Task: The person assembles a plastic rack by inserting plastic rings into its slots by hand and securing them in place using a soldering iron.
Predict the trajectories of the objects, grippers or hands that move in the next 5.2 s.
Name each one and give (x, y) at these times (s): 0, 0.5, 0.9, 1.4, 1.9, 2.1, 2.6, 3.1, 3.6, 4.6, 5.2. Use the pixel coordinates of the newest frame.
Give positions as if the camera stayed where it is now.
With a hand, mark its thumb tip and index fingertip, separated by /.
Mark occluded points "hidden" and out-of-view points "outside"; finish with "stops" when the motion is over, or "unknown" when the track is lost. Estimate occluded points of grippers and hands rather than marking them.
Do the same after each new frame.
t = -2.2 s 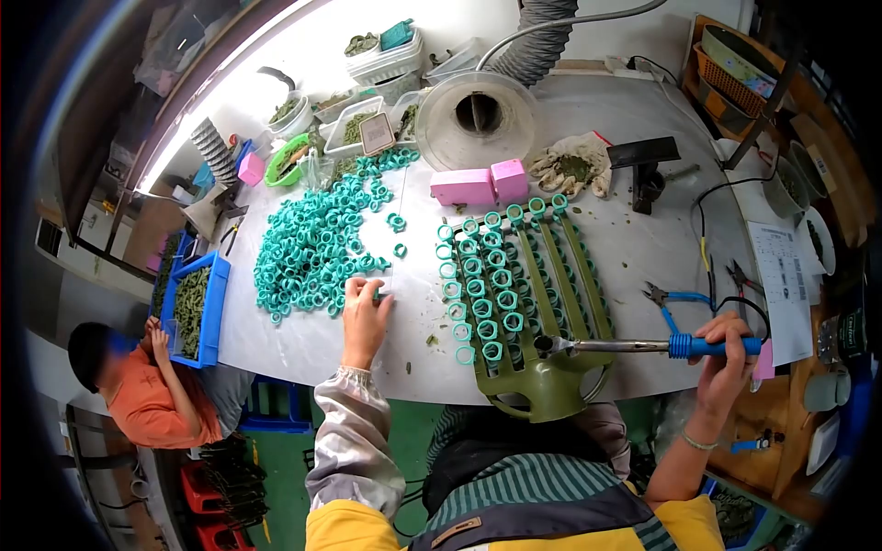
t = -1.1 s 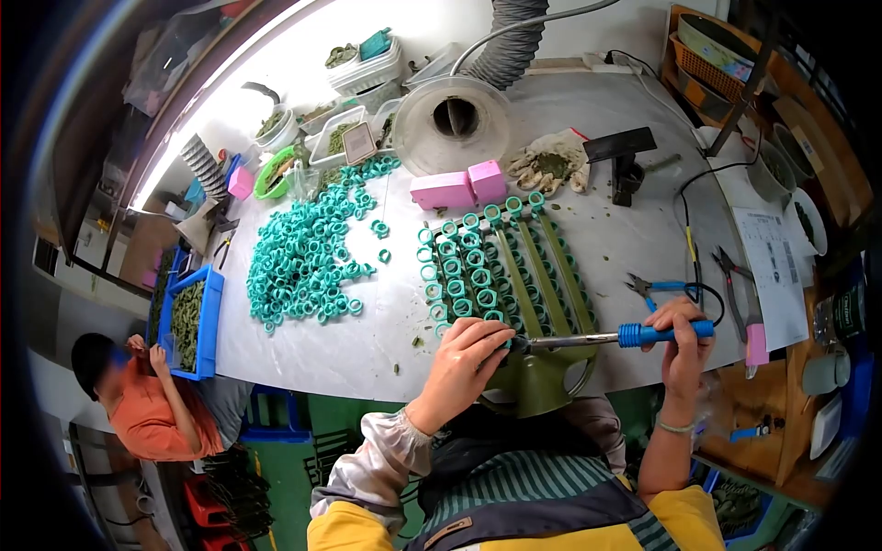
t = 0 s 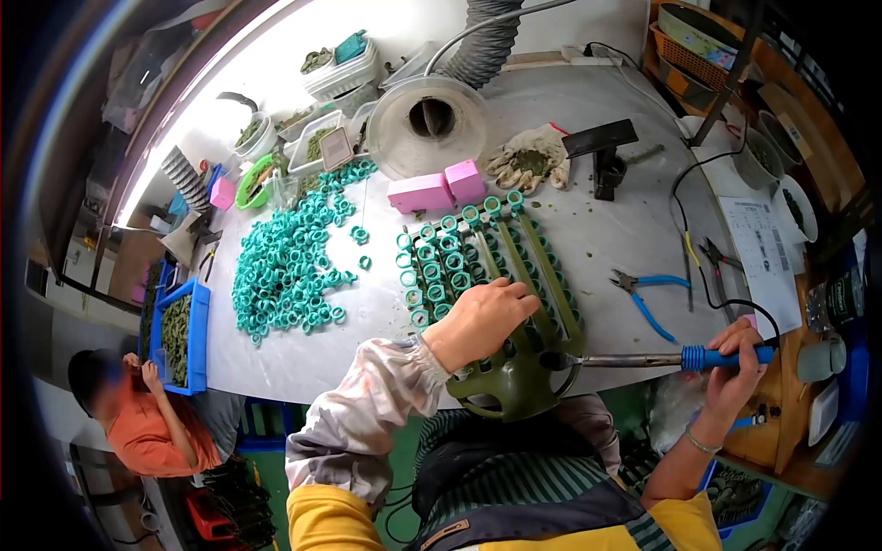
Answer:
blue-handled soldering iron: (664, 360) (661, 358) (656, 345) (634, 310) (594, 261) (577, 247) (586, 251) (589, 260) (588, 264) (594, 277) (602, 280)
teal plastic ring: hidden hidden hidden (353, 306) (414, 259) (464, 235) stops
teal plastic ring: hidden hidden hidden hidden hidden hidden hidden (355, 269) (467, 252) (477, 251) (477, 251)
teal plastic ring: hidden hidden hidden hidden hidden hidden hidden hidden hidden (342, 278) (408, 263)
left hand: (500, 323)/(527, 306) (521, 321)/(548, 312) (345, 308)/(334, 310) (350, 303)/(356, 301) (418, 268)/(420, 249) (464, 242)/(469, 222) (454, 231)/(459, 215) (365, 274)/(361, 269) (466, 265)/(471, 244) (350, 276)/(339, 281) (406, 274)/(406, 253)
right hand: (743, 341)/(730, 354) (744, 338)/(732, 350) (739, 324)/(727, 337) (719, 296)/(705, 309) (669, 255)/(653, 261) (644, 241)/(626, 246) (657, 242)/(640, 249) (664, 249)/(646, 257) (660, 254)/(642, 259) (670, 261)/(655, 272) (677, 266)/(661, 275)

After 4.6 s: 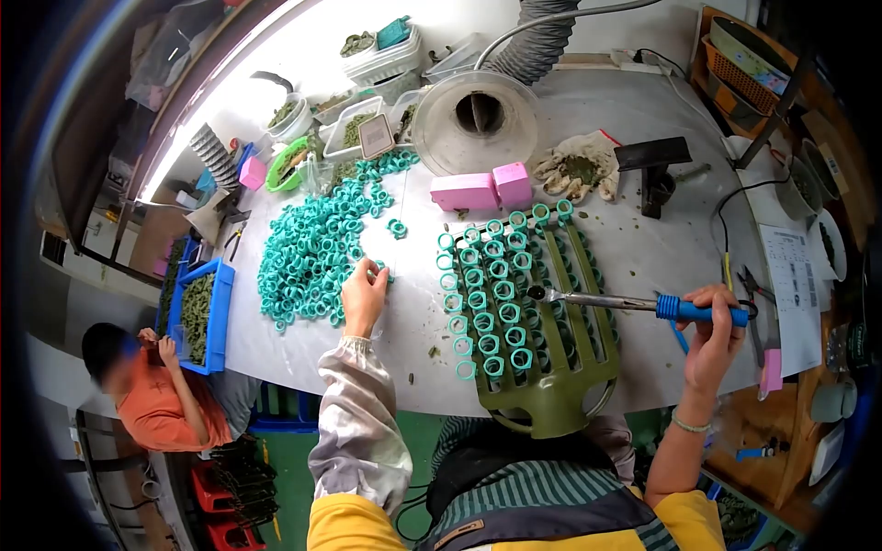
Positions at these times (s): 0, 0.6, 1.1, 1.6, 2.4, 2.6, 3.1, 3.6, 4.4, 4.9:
blue-handled soldering iron: (642, 304) (650, 308) (638, 303) (656, 318) (657, 324) (660, 326) (661, 327) (649, 322) (661, 340) (668, 345)
teal plastic ring: (376, 273) (451, 268) (535, 283) stops
teal plastic ring: hidden hidden hidden hidden (410, 310) (410, 310) (405, 304) (539, 307) stops
teal plastic ring: hidden hidden hidden hidden hidden hidden hidden hidden (389, 294) (445, 312)
left hand: (385, 272)/(373, 276) (449, 280)/(450, 258) (532, 294)/(542, 275) (391, 258)/(385, 235) (372, 288)/(363, 279) (412, 311)/(404, 292) (411, 312)/(413, 298) (536, 318)/(546, 297) (399, 293)/(390, 297) (446, 331)/(448, 310)
right hand: (718, 298)/(702, 306) (724, 304)/(707, 310) (704, 301)/(686, 306) (732, 308)/(715, 318) (738, 317)/(721, 325) (741, 319)/(724, 329) (741, 321)/(723, 331) (720, 316)/(704, 321) (741, 326)/(723, 340) (746, 334)/(729, 348)

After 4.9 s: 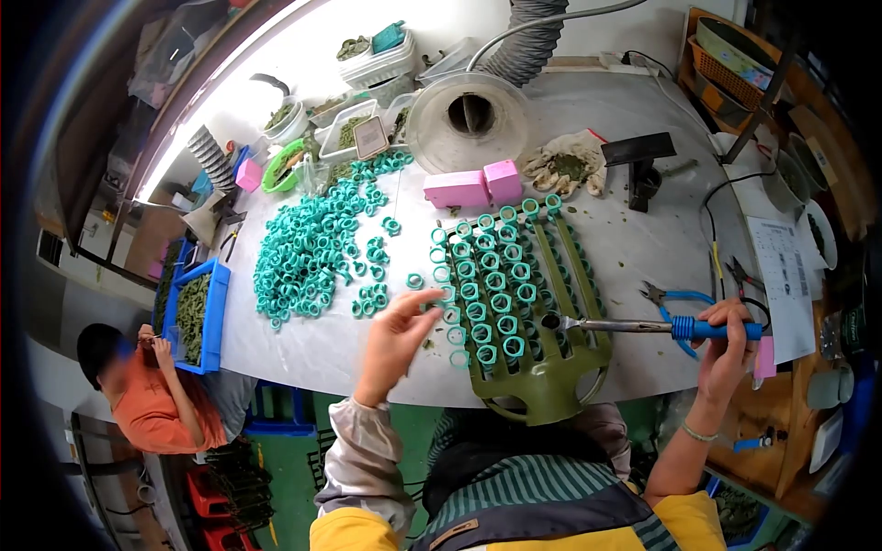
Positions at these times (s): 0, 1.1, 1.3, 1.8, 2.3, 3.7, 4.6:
blue-handled soldering iron: (657, 326) (659, 336) (661, 336) (668, 342) (654, 339) (672, 313) (657, 276)
teal plastic ring: (438, 303) (528, 316) stops
teal plastic ring: (415, 281) (415, 281) (408, 282) (519, 342) (551, 342) (529, 340) (529, 340)
left hand: (440, 319)/(442, 298) (420, 274)/(402, 274) (414, 286)/(408, 272) (515, 352)/(532, 328) (542, 352)/(555, 330) (384, 254)/(373, 253) (470, 233)/(473, 216)
right hand: (734, 312)/(718, 327) (733, 318)/(720, 332) (736, 320)/(723, 333) (741, 326)/(728, 338) (721, 323)/(708, 332) (754, 306)/(738, 316) (734, 279)/(717, 282)

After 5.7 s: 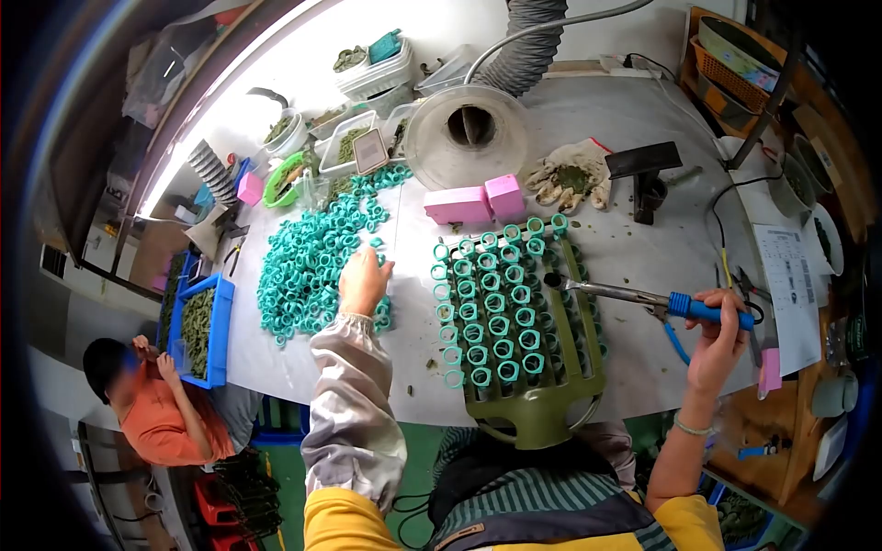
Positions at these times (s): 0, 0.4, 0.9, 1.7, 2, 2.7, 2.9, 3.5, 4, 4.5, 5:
blue-handled soldering iron: (653, 299) (653, 304) (649, 303) (660, 315) (659, 315) (667, 317) (663, 319) (667, 331) (662, 337) (672, 347) (675, 351)
teal plastic ring: hidden (384, 289) (541, 272) stops
teal plastic ring: hidden hidden hidden hidden hidden (466, 266) (537, 288) (548, 289) stops
teal plastic ring: hidden hidden hidden hidden hidden hidden hidden hidden (380, 307) (395, 307) (522, 326)
left hand: (390, 265)/(374, 260) (384, 290)/(389, 282) (533, 286)/(543, 264) (343, 276)/(324, 268) (383, 273)/(368, 276) (465, 282)/(472, 257) (531, 303)/(543, 282) (543, 293)/(550, 273) (391, 305)/(383, 302) (391, 308)/(396, 293) (519, 343)/(531, 321)
right hand: (728, 300)/(711, 305) (732, 306)/(715, 309) (720, 307)/(702, 309) (736, 314)/(719, 320) (740, 317)/(724, 323) (743, 319)/(725, 327) (734, 320)/(717, 326) (741, 326)/(725, 336) (743, 332)/(725, 342) (751, 343)/(734, 351) (748, 348)/(732, 353)

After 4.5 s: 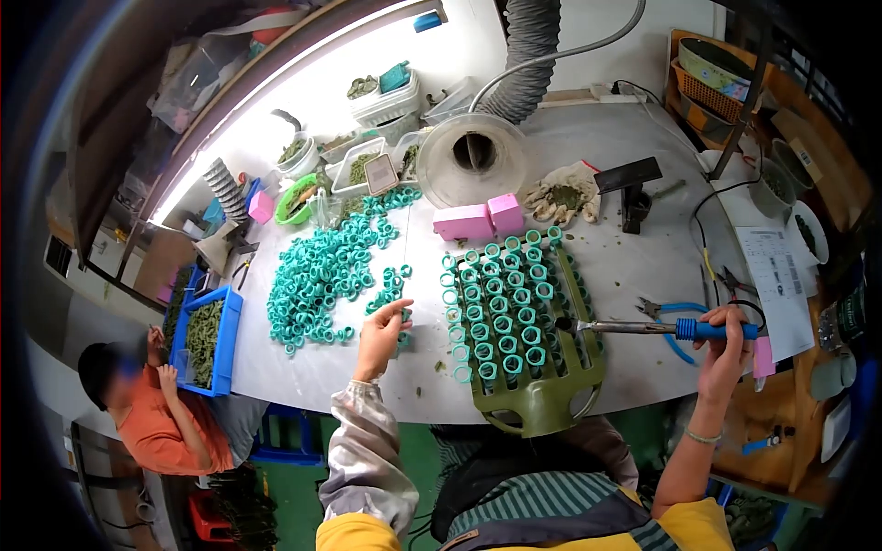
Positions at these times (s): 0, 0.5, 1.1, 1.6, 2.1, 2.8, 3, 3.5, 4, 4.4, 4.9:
blue-handled soldering iron: (660, 328) (663, 330) (664, 332) (665, 338) (669, 343) (669, 345) (666, 346) (672, 350) (670, 354) (676, 359) (668, 356)
teal plastic ring: (405, 314) (524, 319) (556, 313) stops
teal plastic ring: hidden hidden hidden (409, 314) (516, 334) (549, 334) (561, 334) stops
teal plastic ring: hidden hidden hidden hidden hidden hidden hidden hidden (409, 339) (502, 353) (568, 354)
left hand: (403, 313)/(407, 300) (523, 332)/(533, 312) (555, 321)/(563, 304) (409, 318)/(404, 310) (521, 345)/(529, 318) (554, 343)/(561, 323) (559, 343)/(569, 322) (553, 338)/(562, 318) (416, 346)/(408, 337) (508, 365)/(515, 343) (568, 363)/(580, 344)
right hand: (732, 315)/(718, 325) (730, 319)/(716, 327) (729, 322)/(714, 332) (736, 325)/(722, 338) (739, 332)/(725, 341) (733, 334)/(717, 343) (729, 334)/(714, 344) (739, 336)/(725, 347) (742, 338)/(729, 351) (747, 344)/(733, 355) (732, 343)/(717, 353)

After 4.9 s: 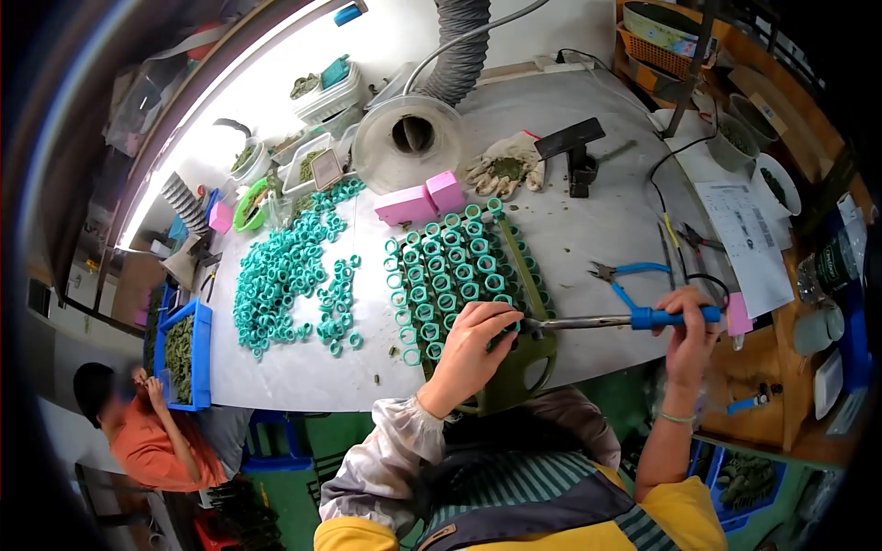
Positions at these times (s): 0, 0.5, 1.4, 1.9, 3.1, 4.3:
blue-handled soldering iron: (620, 320) (643, 318) (591, 234) (600, 236) (598, 245) (618, 264)
teal plastic ring: hidden (353, 334) (491, 221) (493, 218) hidden (493, 219)
left hand: (514, 335)/(523, 315) (354, 335)/(354, 321) (488, 230)/(494, 211) (484, 223)/(488, 209) (501, 243)/(508, 226) (382, 256)/(378, 251)
right hand: (692, 300)/(677, 312) (722, 295)/(709, 310) (655, 229)/(639, 233) (668, 227)/(654, 234) (661, 241)/(648, 246) (693, 253)/(678, 262)

